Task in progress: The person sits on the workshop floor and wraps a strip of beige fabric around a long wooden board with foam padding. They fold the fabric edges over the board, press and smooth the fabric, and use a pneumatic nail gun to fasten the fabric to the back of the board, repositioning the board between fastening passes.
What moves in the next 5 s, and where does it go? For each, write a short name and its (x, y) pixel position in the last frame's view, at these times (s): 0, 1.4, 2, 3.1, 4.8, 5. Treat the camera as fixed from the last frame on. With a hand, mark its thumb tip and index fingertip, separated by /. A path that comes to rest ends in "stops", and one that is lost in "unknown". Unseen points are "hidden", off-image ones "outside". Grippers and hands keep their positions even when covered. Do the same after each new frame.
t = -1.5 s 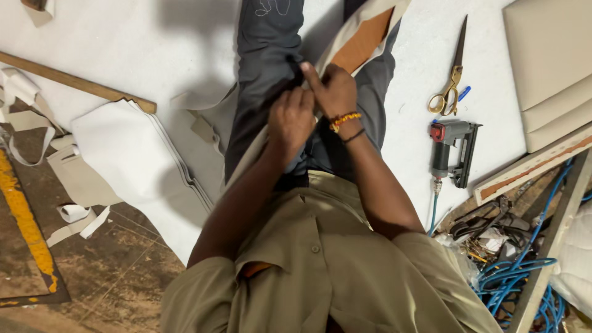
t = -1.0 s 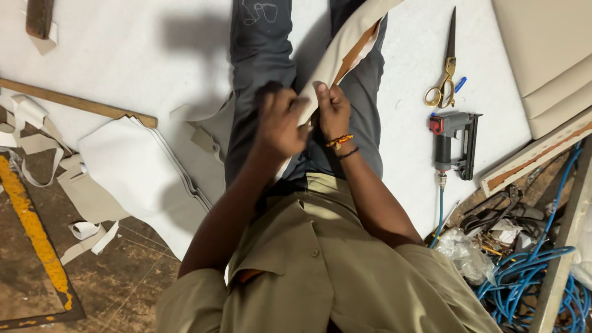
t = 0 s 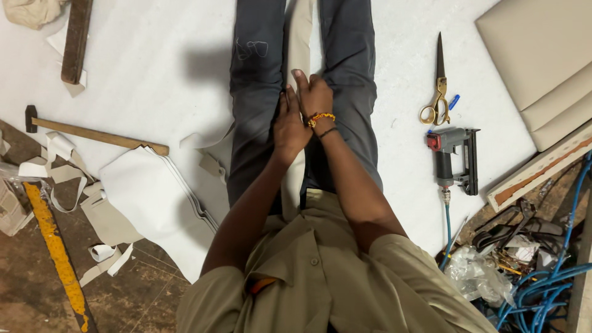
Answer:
long board wrapped in beige fabric: (297, 79) (313, 88) (315, 87) (313, 82) (303, 72) (303, 72)
crumpled cream rag: (33, 10) (33, 10) (33, 10) (33, 10) (43, 21) (134, 22)
left hand: (315, 119)/(287, 87) (314, 92)/(305, 68) (282, 32)/(312, 20) (235, 17)/(229, 9) outside (157, 45)/(160, 35)
right hand: (298, 71)/(307, 90) (324, 97)/(313, 109) (329, 96)/(316, 105) (327, 88)/(315, 102) (284, 54)/(284, 53) (217, 44)/(209, 41)

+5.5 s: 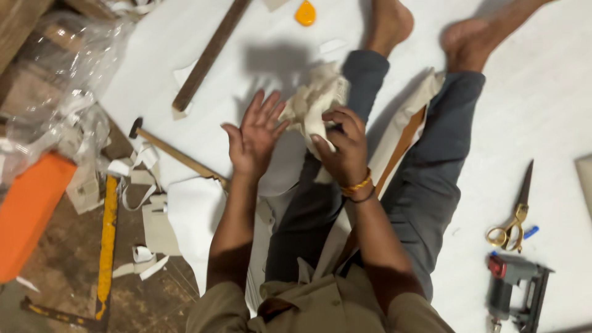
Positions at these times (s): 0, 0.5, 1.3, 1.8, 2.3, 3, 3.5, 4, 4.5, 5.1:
crumpled cream rag: (314, 104) (295, 135) (286, 166) (296, 177) (304, 196) (286, 206) (298, 218) (301, 215) (299, 199) (307, 198)
left hand: (232, 127)/(265, 98) (213, 133)/(239, 85) (279, 150)/(280, 136) (290, 164)/(286, 158) (278, 177)/(273, 176) (257, 156)/(262, 153) (286, 151)/(286, 148) (235, 152)/(261, 114) (213, 169)/(231, 110) (223, 150)/(244, 119)
right hand: (317, 136)/(326, 137) (280, 150)/(272, 134) (299, 159)/(300, 153) (311, 150)/(307, 146) (326, 148)/(317, 138) (306, 165)/(305, 150) (308, 196)/(309, 183) (320, 174)/(314, 166) (284, 200)/(278, 189) (282, 195)/(277, 190)

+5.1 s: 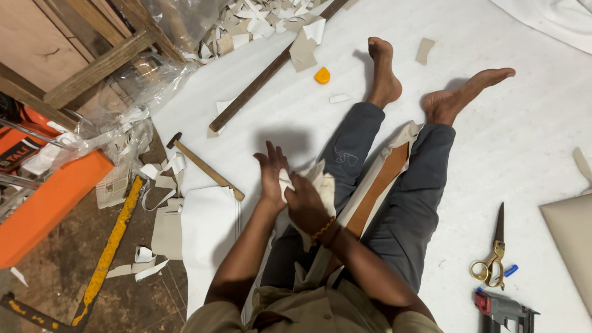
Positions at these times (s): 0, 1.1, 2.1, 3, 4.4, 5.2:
crumpled cream rag: (314, 187) (311, 201) (308, 191) (317, 186) (315, 189) (300, 174)
left hand: (251, 155)/(269, 140) (241, 159)/(260, 133) (223, 161)/(252, 130) (229, 159)/(258, 133) (235, 152)/(260, 130) (225, 158)/(278, 128)
right hand: (291, 199)/(288, 192) (285, 199)/(283, 192) (278, 198)/(281, 193) (278, 195)/(281, 191) (280, 191)/(282, 180) (296, 175)/(297, 163)

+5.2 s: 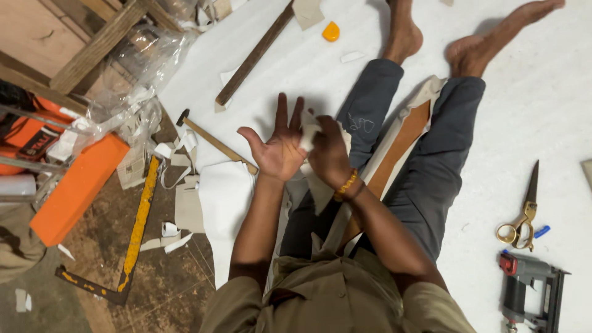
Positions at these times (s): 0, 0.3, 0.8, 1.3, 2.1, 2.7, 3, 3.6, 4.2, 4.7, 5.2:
crumpled cream rag: (314, 143) (311, 157) (323, 163) (332, 157) (317, 172) (310, 166) (295, 143) (334, 157) (327, 160) (302, 148) (295, 161)
left hand: (235, 132)/(287, 96) (229, 134)/(281, 92) (245, 145)/(257, 101) (293, 129)/(277, 101) (290, 146)/(289, 144) (308, 158)/(311, 156) (309, 147)/(312, 140) (327, 159)/(325, 164) (313, 156)/(319, 152) (318, 183)/(319, 169) (276, 173)/(276, 148)
right hand: (310, 145)/(310, 132) (315, 162)/(308, 141) (295, 173)/(292, 167) (306, 154)/(306, 146) (318, 148)/(314, 143) (363, 108)/(339, 88) (405, 112)/(353, 84) (377, 119)/(375, 81) (326, 140)/(347, 93) (309, 167)/(300, 164) (288, 177)/(281, 174)

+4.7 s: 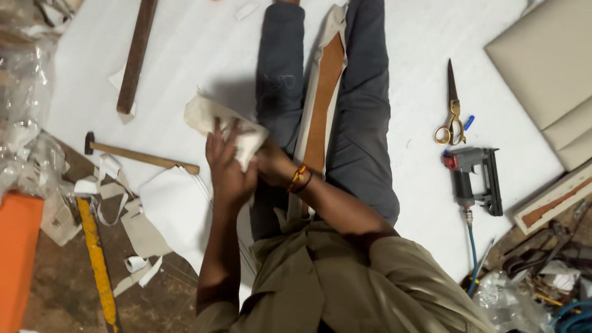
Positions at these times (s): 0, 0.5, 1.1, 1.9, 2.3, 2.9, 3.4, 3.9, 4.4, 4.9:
long board wrapped in beige fabric: (318, 116) (318, 116) (318, 116) (318, 110) (325, 113) (330, 105) (330, 111) (329, 119) (328, 114) (328, 110)
crumpled cream rag: (225, 126) (223, 142) (232, 145) (414, 169) (369, 187) (321, 135) (322, 142) (318, 148) (454, 130) (427, 127)
left hand: (253, 155)/(249, 140) (202, 162)/(195, 135) (193, 153)/(204, 116) (327, 150)/(312, 132) (344, 160)/(336, 138) (331, 161)/(330, 154) (332, 164)/(331, 158) (331, 168)/(327, 163) (329, 160)/(325, 154) (313, 139)/(312, 131)
right hand: (241, 142)/(232, 142) (224, 160)/(216, 160) (254, 182)/(247, 178) (461, 124)/(473, 109) (367, 202)/(377, 182) (329, 136)/(326, 124) (338, 151)/(332, 136) (332, 164)/(332, 152) (454, 131)/(463, 127) (348, 105)/(344, 96)

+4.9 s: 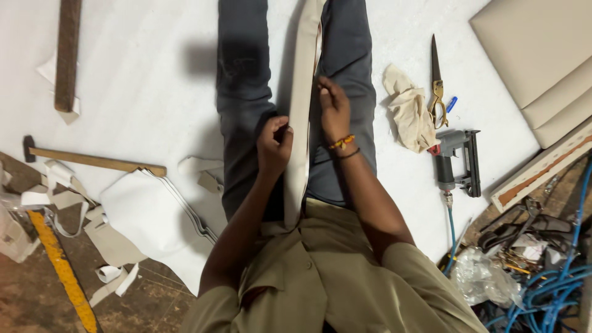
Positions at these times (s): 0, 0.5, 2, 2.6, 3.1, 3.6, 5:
left hand: (289, 129)/(286, 120) (296, 101)/(295, 93) (285, 99)/(279, 69) (292, 109)/(288, 80) (294, 111)/(292, 84) (301, 107)/(296, 82) (284, 45)/(300, 58)
right hand: (324, 90)/(320, 79) (312, 89)/(313, 72) (311, 85)/(305, 70) (295, 92)/(295, 79) (304, 91)/(302, 84) (303, 81)/(308, 94) (320, 64)/(323, 78)

